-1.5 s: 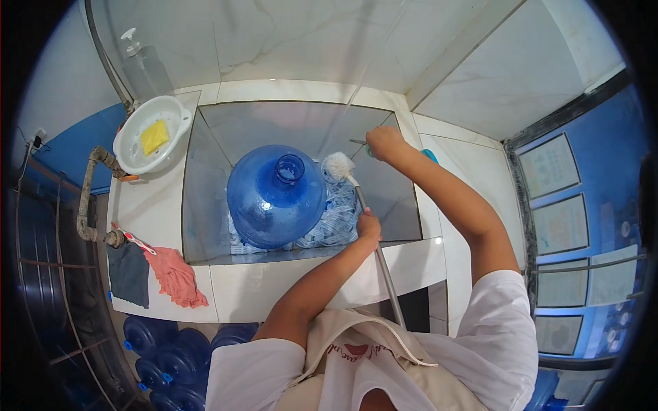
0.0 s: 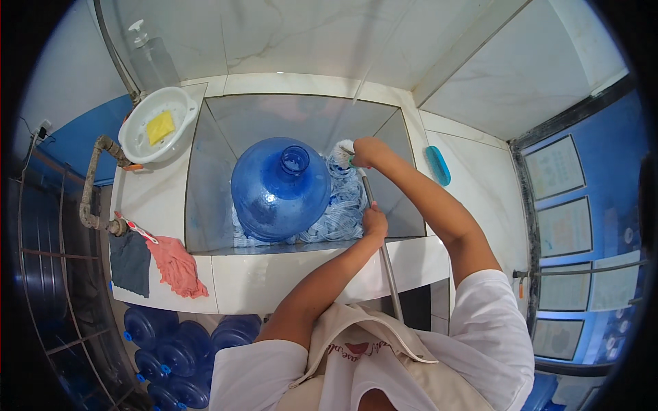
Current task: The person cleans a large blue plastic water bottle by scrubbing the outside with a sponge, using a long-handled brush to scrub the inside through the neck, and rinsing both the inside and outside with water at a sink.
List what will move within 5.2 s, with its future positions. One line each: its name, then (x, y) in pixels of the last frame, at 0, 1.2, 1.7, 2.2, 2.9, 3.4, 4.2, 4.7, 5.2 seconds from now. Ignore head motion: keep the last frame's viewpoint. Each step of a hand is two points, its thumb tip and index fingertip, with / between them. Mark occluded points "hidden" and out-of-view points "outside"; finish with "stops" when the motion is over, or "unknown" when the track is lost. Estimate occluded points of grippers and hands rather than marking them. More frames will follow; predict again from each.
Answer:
long-handled white bristle brush: (381, 241) (379, 240) (376, 239) (372, 236) (378, 239) (383, 235) (374, 219) (392, 226) (391, 223)
teal-handled scissors: (353, 155) (346, 150) (356, 152) (349, 152) (368, 158) (439, 156) (448, 164) stops
left hand: (374, 201)/(381, 215) (371, 201)/(380, 215) (367, 197)/(374, 211) (358, 193)/(365, 202) (365, 197)/(373, 208) (365, 187)/(374, 198) (359, 178)/(366, 185) (374, 181)/(380, 188) (374, 180)/(376, 189)
right hand: (357, 161)/(363, 161) (355, 154)/(363, 150) (343, 153)/(356, 155) (346, 155)/(349, 151) (356, 150)/(360, 147) (430, 163)/(431, 163) (317, 104)/(317, 109) (340, 108)/(343, 113) (345, 96)/(342, 101)

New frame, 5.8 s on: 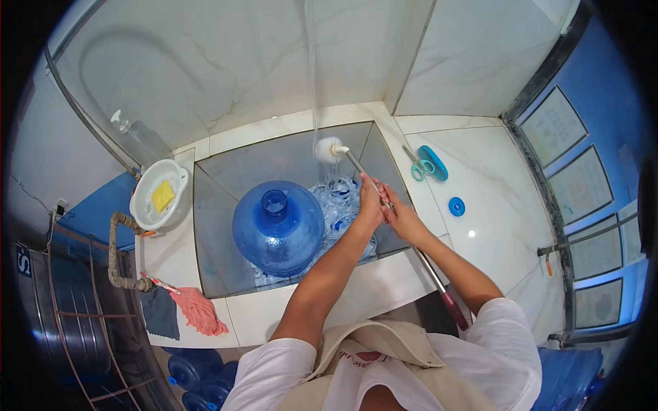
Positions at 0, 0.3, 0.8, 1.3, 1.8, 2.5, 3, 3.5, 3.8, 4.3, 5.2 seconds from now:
long-handled white bristle brush: (396, 217) (391, 191) (391, 209) (385, 238) (384, 228) (387, 204) (374, 238) (358, 240) (380, 250) (368, 246) (366, 246)
teal-handled scissors: (418, 164) (418, 164) (418, 164) (418, 164) (418, 164) (418, 164) (418, 164) (418, 164) (417, 159) (351, 154) (333, 142)
left hand: (359, 171)/(374, 177) (346, 177)/(348, 174) (306, 199)/(307, 189) (267, 196)/(269, 188) (285, 202)/(245, 189) (285, 214)/(255, 200) (284, 215)/(257, 201) (343, 217)/(344, 220) (351, 212)/(356, 218) (346, 215)/(350, 221) (346, 215)/(350, 222)
right hand: (376, 204)/(382, 181) (377, 180)/(378, 157) (377, 206)/(375, 182) (370, 228)/(368, 213) (370, 219)/(369, 197) (377, 198)/(373, 172) (367, 234)/(358, 209) (355, 234)/(357, 229) (410, 178)/(419, 166) (354, 168)/(353, 153) (339, 157)/(333, 145)

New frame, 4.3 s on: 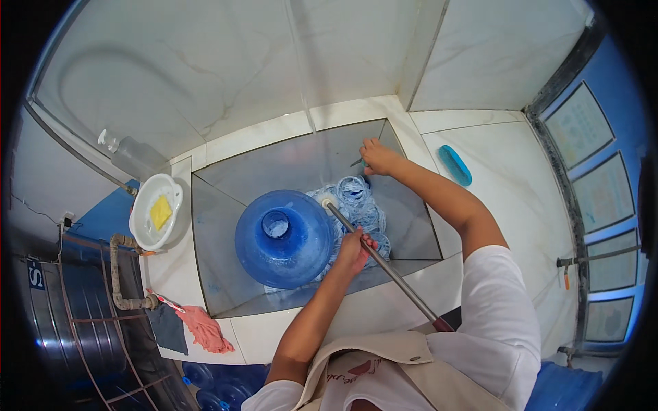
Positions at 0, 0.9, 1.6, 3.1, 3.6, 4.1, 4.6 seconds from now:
teal-handled scissors: (362, 162) (342, 148) (341, 148) (343, 148) (343, 149) (348, 150) (431, 154)
right hand: (367, 171)/(366, 155) (351, 158)/(344, 144) (348, 158)/(343, 145) (352, 158)/(349, 144) (351, 157)/(349, 143) (355, 158)/(353, 145) (422, 161)/(428, 157)

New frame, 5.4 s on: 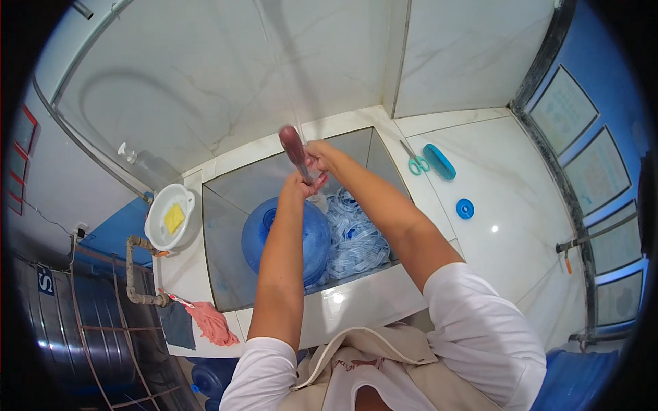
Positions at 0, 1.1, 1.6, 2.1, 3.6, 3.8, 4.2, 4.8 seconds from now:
long-handled white bristle brush: (305, 175) (280, 168) (285, 162) (182, 178) (337, 209) (334, 206) (312, 207) (332, 221)
yellow sponge: (174, 218) (174, 218) (174, 218) (174, 218) (138, 241) (165, 227) (174, 164) (193, 154)
left hand: (306, 170)/(311, 172) (288, 149)/(296, 164) (296, 162)/(291, 170) (241, 170)/(236, 175) (182, 218)/(175, 209) (176, 218)/(174, 216) (200, 137)/(202, 144) (221, 131)/(220, 144)
right hand: (294, 155)/(291, 157) (281, 149)/(280, 151) (290, 147)/(288, 152) (284, 150)/(281, 155) (362, 217)/(364, 210) (338, 216)/(339, 213) (315, 209)/(313, 214) (338, 220)/(331, 229)

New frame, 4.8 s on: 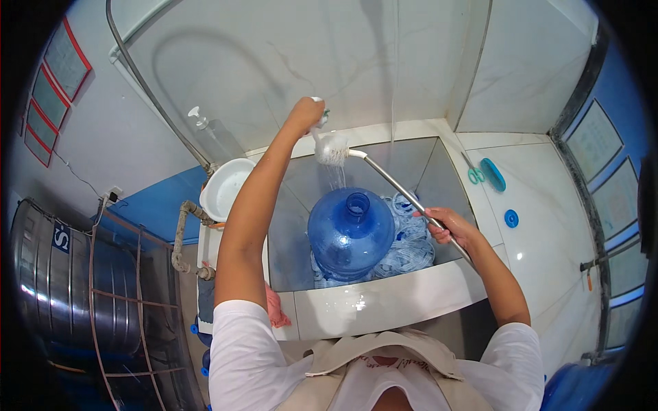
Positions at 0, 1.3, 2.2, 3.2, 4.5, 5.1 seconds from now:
long-handled white bristle brush: (423, 210) (453, 203) (450, 202) (447, 194) (465, 216) (453, 234)
yellow sponge: (320, 114) (259, 191) stops
left hand: (331, 104)/(326, 116) (400, 112)/(396, 111) (392, 101)/(387, 106) (385, 93)/(386, 94) (395, 99)/(399, 101) (384, 108)/(383, 106)
right hand: (430, 210)/(418, 217) (445, 194)/(447, 181) (439, 190)/(441, 177) (438, 178)/(436, 181) (453, 201)/(454, 195) (453, 230)/(443, 229)

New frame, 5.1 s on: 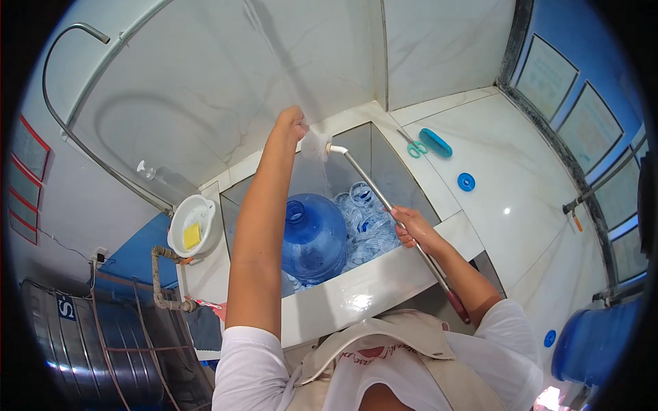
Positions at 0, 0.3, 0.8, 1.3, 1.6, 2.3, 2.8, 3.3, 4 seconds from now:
long-handled white bristle brush: (396, 216) (390, 224) (403, 184) (384, 221) (402, 252) (400, 251) (398, 251) (387, 257) (385, 257)
teal-handled scissors: (413, 144) (413, 144) (413, 144) (413, 144) (422, 138) (389, 146) (373, 153) (373, 162) (351, 148)
left hand: (301, 113)/(302, 111) (306, 104)/(306, 103) (319, 99)/(320, 94) (319, 159)/(328, 164) (340, 191)/(350, 196) unknown
right hand: (394, 213)/(385, 213) (397, 216)/(382, 220) (391, 178)/(392, 165) (387, 203)/(386, 195) (420, 153)/(422, 150) (391, 172)/(397, 167) (367, 179)/(370, 187) (372, 180)/(385, 181) (353, 163)/(350, 156)

